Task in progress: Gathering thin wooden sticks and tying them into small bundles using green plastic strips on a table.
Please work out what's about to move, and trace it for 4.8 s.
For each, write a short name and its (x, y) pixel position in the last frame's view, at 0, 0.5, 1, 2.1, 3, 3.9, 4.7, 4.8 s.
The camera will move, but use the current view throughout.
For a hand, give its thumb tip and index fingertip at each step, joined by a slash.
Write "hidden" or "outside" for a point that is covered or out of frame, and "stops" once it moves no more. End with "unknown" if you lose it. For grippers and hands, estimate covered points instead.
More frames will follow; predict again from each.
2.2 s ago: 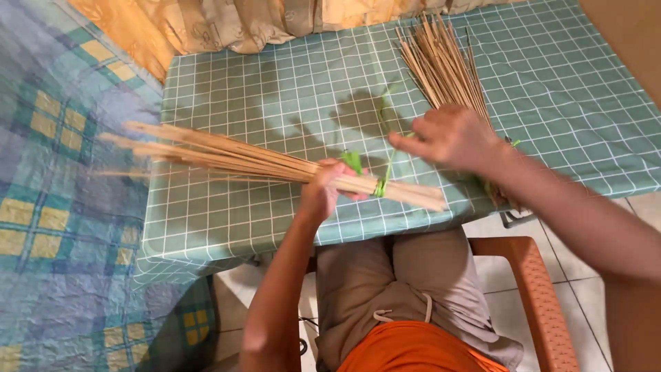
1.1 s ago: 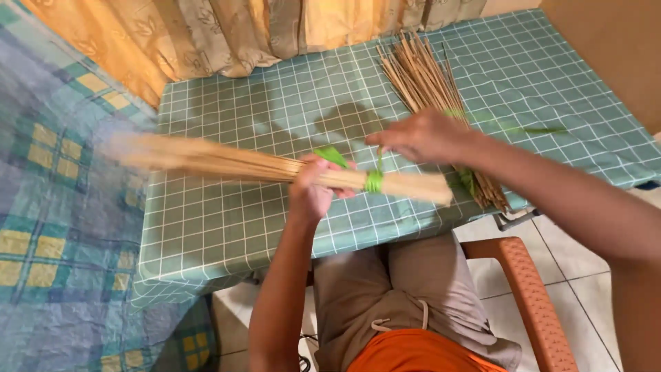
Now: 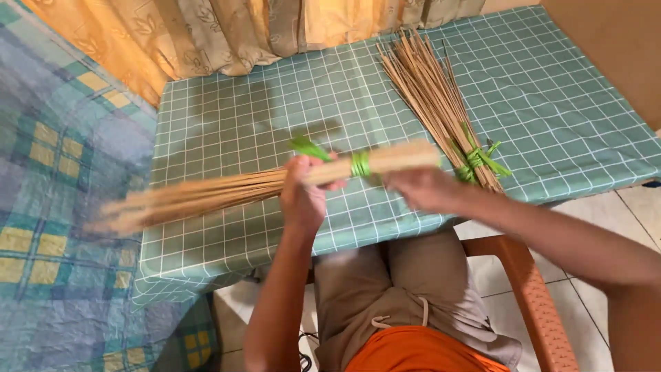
bundle of thin wooden sticks: (268, 184) (269, 188) (259, 205) (279, 205) (272, 206) (257, 213) (246, 213) (245, 212)
green plastic strip: (359, 164) (374, 193) (354, 168) (354, 176) (352, 189) (358, 186) stops
left hand: (303, 157)/(319, 163) (319, 178)/(330, 184) (311, 167)/(317, 172) (347, 183)/(344, 177) (351, 182)/(353, 183) (357, 186)/(354, 188) stops
right hand: (383, 176)/(373, 184) (388, 168)/(373, 167) (374, 174)/(375, 174) (360, 182)/(357, 179) (360, 190)/(354, 182) (366, 185)/(361, 182) stops

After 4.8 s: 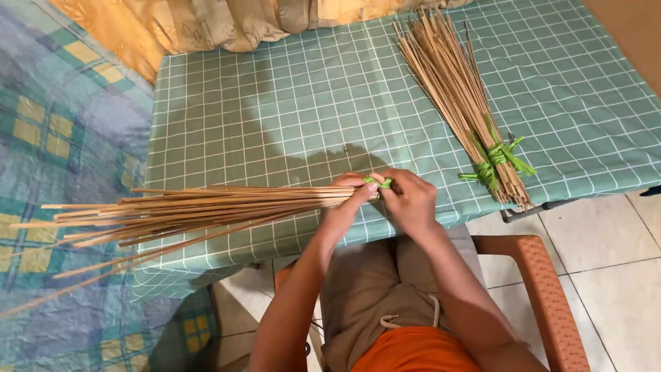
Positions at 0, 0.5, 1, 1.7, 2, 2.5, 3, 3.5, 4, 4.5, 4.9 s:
bundle of thin wooden sticks: (253, 206) (245, 198) (257, 192) (263, 170) (272, 150) (452, 83) (430, 105) (431, 121) stops
bundle of thin wooden sticks: (464, 101) (464, 101) (464, 101) (464, 101) (464, 101) (464, 101) (464, 101) (474, 96) (466, 93) (302, 180) (307, 187)
green plastic strip: (378, 183) (378, 191) (378, 186) (381, 201) (395, 207) (479, 173) (464, 156) (467, 177) stops
green plastic strip: (499, 154) (499, 154) (499, 154) (499, 154) (499, 154) (499, 154) (499, 154) (499, 145) (504, 179) (377, 147) (398, 163)
left hand: (379, 187)/(375, 188) (371, 185)/(366, 186) (351, 171)/(352, 176) (362, 181)/(356, 184) (377, 188)/(371, 168) (356, 178)/(345, 158) (343, 173)/(334, 158) (345, 175)/(342, 164) (347, 177)/(338, 159) (315, 162)/(327, 159) (339, 171)/(347, 168)
right hand: (381, 180)/(381, 176) (387, 181)/(388, 178) (396, 178)/(396, 167) (366, 220)/(368, 176) (382, 211)/(373, 182) (470, 176)/(473, 141) (460, 166)/(462, 148) (491, 150)/(506, 148) (494, 184)/(508, 171) (392, 153)/(410, 132) (386, 171)/(391, 169)

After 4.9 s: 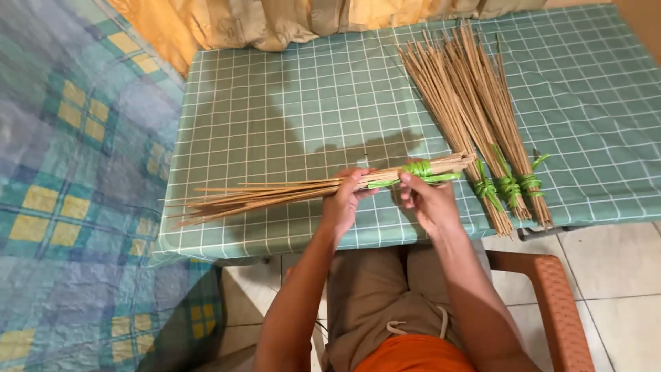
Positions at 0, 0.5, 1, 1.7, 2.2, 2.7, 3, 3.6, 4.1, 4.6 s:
bundle of thin wooden sticks: (325, 187) (312, 182) (304, 170) (318, 161) stops
green plastic strip: (417, 170) (458, 177) (516, 172) (426, 178) (407, 185) (378, 189) (388, 190) (428, 168) (434, 173) (586, 124)
left hand: (358, 173)/(366, 171) (346, 168)/(353, 170) (342, 150)/(347, 151) (355, 153)/(361, 180) (398, 181)/(393, 172) (364, 182)/(366, 181) (387, 193)/(380, 190) (375, 188)/(375, 187) (392, 195)/(392, 189) (385, 187)/(392, 182)
right hand: (405, 177)/(410, 176) (438, 169)/(441, 169) (507, 155)/(517, 157) (409, 183)/(417, 171) (406, 201)/(413, 172) (421, 184)/(421, 178) (392, 203)/(403, 169) (524, 135)/(531, 128) (432, 180)/(425, 157) (573, 126)/(580, 141)

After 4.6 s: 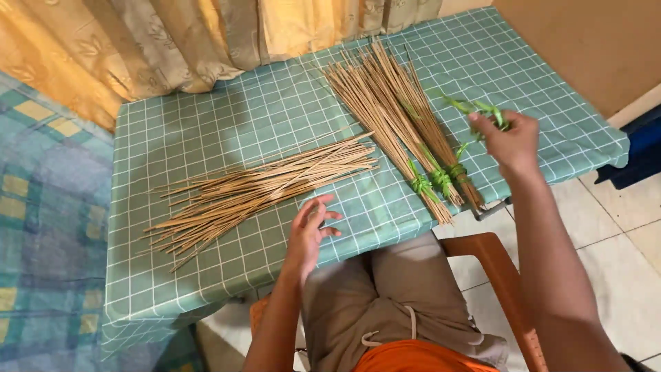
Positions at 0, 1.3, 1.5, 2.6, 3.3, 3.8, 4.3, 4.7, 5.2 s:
bundle of thin wooden sticks: (426, 124) (436, 111) (445, 104) (248, 182) (247, 246) (246, 241) (249, 216) (255, 202) (263, 207)
green plastic strip: (456, 170) (464, 156) (453, 158) (343, 184) (336, 188) (362, 174) (452, 126) (487, 95) (469, 103)
left hand: (323, 204)/(331, 196) (311, 202)/(316, 199) (307, 201)/(313, 199) (319, 216)/(313, 192) (310, 206)/(311, 198) (304, 205)/(308, 203) (293, 178)/(311, 180) (284, 168)/(301, 181) (305, 181)/(320, 195)
right hand: (473, 116)/(481, 127) (445, 158)/(460, 155) (453, 155)/(468, 152) (341, 207)/(342, 204) (334, 192)/(340, 187) (356, 170)/(369, 174) (450, 126)/(449, 112) (477, 87)/(490, 83) (454, 114)/(474, 109)

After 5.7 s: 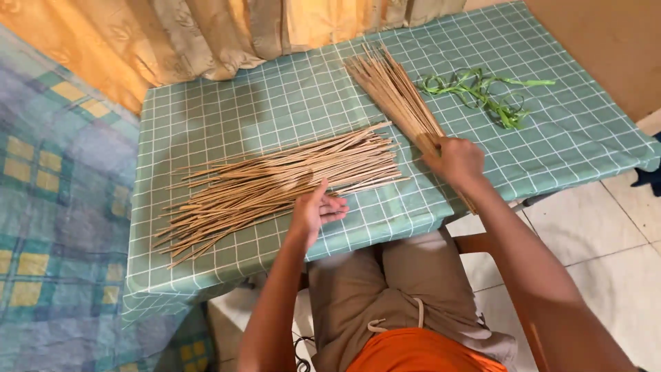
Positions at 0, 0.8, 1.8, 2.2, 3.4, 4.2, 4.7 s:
bundle of thin wooden sticks: (405, 119) (285, 196) (281, 212) (281, 212) (284, 192) stops
green plastic strip: hidden hidden (392, 169) (410, 160) (471, 148) (397, 171) (364, 147)
left hand: (325, 178)/(338, 206) (332, 189)/(347, 184) (315, 190)/(322, 189) (316, 192)/(323, 190) (324, 178)/(329, 184) (372, 191)/(351, 155) (354, 199)/(355, 192)
right hand: (425, 157)/(436, 149) (359, 210)/(355, 196) (372, 171)/(380, 179) (393, 156)/(405, 172) (464, 139)/(452, 139) (386, 179)/(390, 170) (399, 165)/(408, 158)

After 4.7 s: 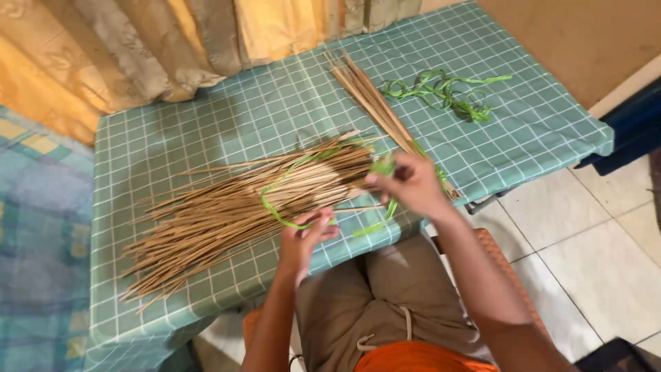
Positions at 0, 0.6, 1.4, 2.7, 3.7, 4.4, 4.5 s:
bundle of thin wooden sticks: (387, 122) (387, 122) (387, 122) (396, 96) (251, 239) (250, 227) (250, 224)
green plastic strip: (336, 160) (393, 92) (450, 115) stops
green plastic strip: (442, 178) (442, 178) hidden (436, 141) (330, 172) (401, 161) (419, 153)
left hand: (328, 218)/(329, 210) (310, 211)/(324, 206) (335, 221)/(342, 214) (281, 210)/(290, 207) (282, 208)/(288, 199) (265, 211)/(275, 207) (265, 208)/(273, 203)
right hand: (369, 182)/(377, 173) (496, 42)/(505, 37) (385, 156)/(377, 164) (425, 154)/(435, 144) (341, 174)/(347, 171) (396, 151)/(406, 159) (413, 144)/(421, 155)

